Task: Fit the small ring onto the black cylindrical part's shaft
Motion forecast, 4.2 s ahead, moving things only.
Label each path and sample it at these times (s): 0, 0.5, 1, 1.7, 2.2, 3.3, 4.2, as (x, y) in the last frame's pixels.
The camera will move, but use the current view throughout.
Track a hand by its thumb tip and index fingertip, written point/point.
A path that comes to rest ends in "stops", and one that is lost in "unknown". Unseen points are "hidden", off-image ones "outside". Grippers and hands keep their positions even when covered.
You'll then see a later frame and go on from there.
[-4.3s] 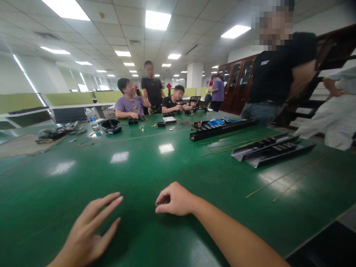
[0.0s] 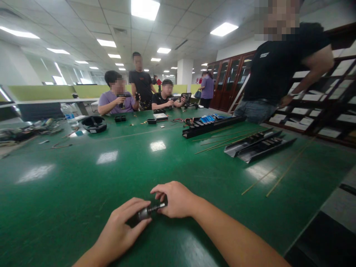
left hand: (147, 217)/(151, 204) (142, 213)/(143, 202) stops
right hand: (159, 214)/(149, 196) (155, 214)/(149, 198) (153, 214)/(147, 202) (152, 213)/(148, 206) (152, 211)/(149, 206) stops

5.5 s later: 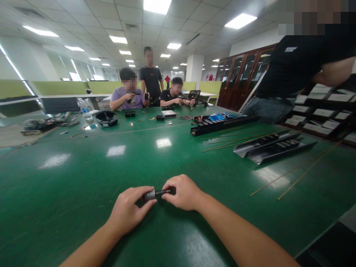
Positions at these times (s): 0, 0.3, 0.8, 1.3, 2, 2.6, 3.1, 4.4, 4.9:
right hand: (164, 197)/(163, 194) (164, 196)/(163, 193) (165, 194)/(164, 191) (165, 192)/(164, 190) (167, 191)/(166, 188) (167, 191)/(167, 189) (168, 191)/(167, 189) (168, 192)/(168, 190) (168, 194)/(167, 192)

